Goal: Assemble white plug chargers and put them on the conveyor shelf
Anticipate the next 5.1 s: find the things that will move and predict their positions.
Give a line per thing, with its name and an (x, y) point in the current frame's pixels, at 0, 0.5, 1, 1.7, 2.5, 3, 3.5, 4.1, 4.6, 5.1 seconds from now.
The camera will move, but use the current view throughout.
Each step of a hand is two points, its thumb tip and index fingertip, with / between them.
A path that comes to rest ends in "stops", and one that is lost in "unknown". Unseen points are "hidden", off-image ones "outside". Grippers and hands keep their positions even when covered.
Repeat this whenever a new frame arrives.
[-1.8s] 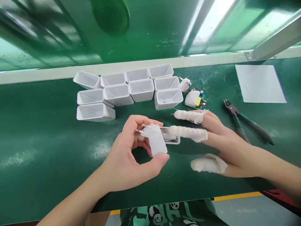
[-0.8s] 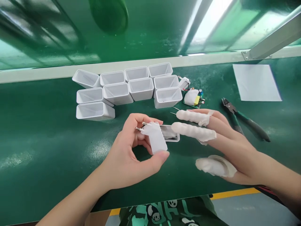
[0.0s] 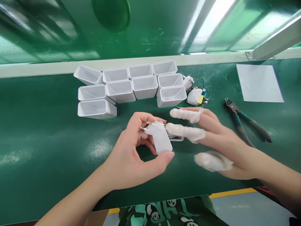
metal tweezers: hidden hidden (202, 115) (183, 138) (189, 138) (188, 138) (187, 139) (188, 140) (188, 138) (189, 140)
left hand: (172, 153)/(161, 128) (173, 150)/(159, 127) (171, 149)/(157, 127) (174, 153)/(153, 133) (176, 154)/(156, 131) stops
right hand: (194, 157)/(174, 129) (201, 151)/(186, 128) (220, 127)/(203, 117) (210, 160)/(193, 159) (213, 156)/(203, 158) (212, 155)/(201, 160) (215, 154)/(198, 154) (211, 158)/(202, 164) (209, 156)/(198, 158) (224, 168)/(213, 180)

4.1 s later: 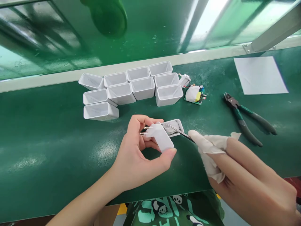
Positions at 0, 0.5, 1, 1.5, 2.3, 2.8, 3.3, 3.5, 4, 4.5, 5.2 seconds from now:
white plug charger: hidden hidden hidden hidden (172, 161) (179, 23) hidden hidden hidden hidden hidden
metal tweezers: (186, 136) (187, 134) (187, 136) (192, 135) (209, 137) (220, 138) stops
left hand: (174, 150)/(154, 129) (174, 150)/(155, 129) (173, 149)/(155, 129) (172, 147)/(156, 127) (146, 127)/(138, 114) (142, 127)/(142, 117) (157, 157)/(163, 149) (157, 156)/(167, 159) (150, 156)/(155, 169) (159, 170)/(163, 180) (163, 158)/(152, 158)
right hand: (210, 151)/(200, 157) (208, 150)/(197, 153) (221, 160)/(212, 172) (244, 157)/(214, 159) (168, 137)/(169, 130) (177, 24)/(182, 16) (163, 154)/(136, 144) (162, 155)/(138, 139) (163, 135)/(146, 131) (154, 140)/(141, 136) (160, 139)/(144, 125)

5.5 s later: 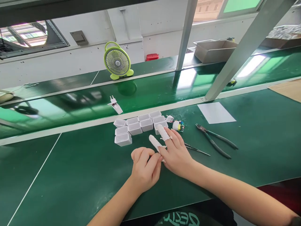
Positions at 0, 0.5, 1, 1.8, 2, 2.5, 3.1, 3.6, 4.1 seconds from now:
circuit board with white plug cap: (177, 126) (179, 126) (183, 123) (182, 125) (182, 125) (183, 128) (180, 120) (175, 150) (176, 153)
white charger shell: (123, 140) (125, 138) (154, 146) (158, 147) (160, 149) (160, 149) (158, 147) (157, 153) (159, 157)
left hand: (156, 155)/(159, 156) (134, 137)/(115, 128) (155, 150)/(151, 137) (161, 155)/(155, 141) (161, 157)/(158, 142) (160, 157)/(159, 139) (158, 155)/(155, 135) (160, 163)/(155, 139) (162, 165)/(157, 142)
right hand: (161, 149)/(154, 141) (183, 129)/(183, 125) (185, 125)/(185, 117) (187, 127)/(184, 125) (188, 127)/(187, 129) (186, 133)/(184, 127) (182, 128)/(181, 110) (176, 169)/(171, 138) (178, 167)/(172, 144)

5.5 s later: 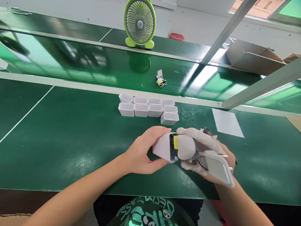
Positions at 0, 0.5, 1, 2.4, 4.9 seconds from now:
circuit board with white plug cap: hidden (183, 148) (182, 148) (188, 130) (172, 132)
white charger shell: (164, 148) (163, 148) (164, 148) (171, 139) (174, 138)
circuit board with white plug cap: (161, 81) (161, 81) (161, 81) (111, 68) (156, 152)
left hand: (169, 160)/(174, 132) (168, 159)/(173, 134) (169, 161)/(173, 134) (116, 51)/(111, 47) unknown

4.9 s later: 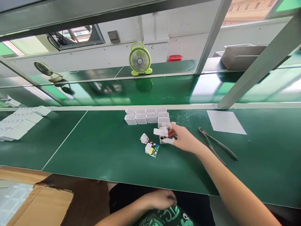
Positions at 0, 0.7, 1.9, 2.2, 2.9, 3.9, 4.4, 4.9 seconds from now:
white charger shell: (164, 137) (162, 138) (163, 130) (163, 130) (159, 131) (158, 131) (157, 132) hidden
right hand: (165, 142)/(163, 129) (167, 143)/(161, 134) (167, 135)/(165, 131) (163, 135)/(162, 128) (162, 137)/(161, 126) (167, 139)/(158, 133) (165, 138)/(160, 137) unknown

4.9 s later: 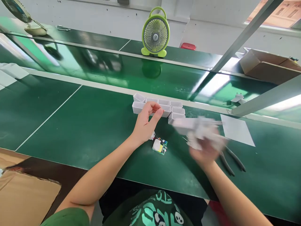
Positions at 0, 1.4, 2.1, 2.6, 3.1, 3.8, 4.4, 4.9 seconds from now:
circuit board with white plug cap: hidden (237, 131) hidden hidden (216, 128) hidden hidden hidden
white charger shell: hidden (213, 130) (192, 128) (192, 129) (198, 125) (200, 125) (204, 86) (183, 86)
circuit board with white plug cap: (238, 99) (238, 99) (238, 99) (238, 99) (238, 99) (238, 99) (238, 99) (135, 69)
left hand: (161, 109)/(161, 110) (157, 121)/(164, 114) (180, 144)/(191, 123) (178, 144)/(190, 121) (162, 130)/(174, 115) (157, 113)/(159, 106) (154, 111)/(157, 107) (151, 113)/(154, 107)

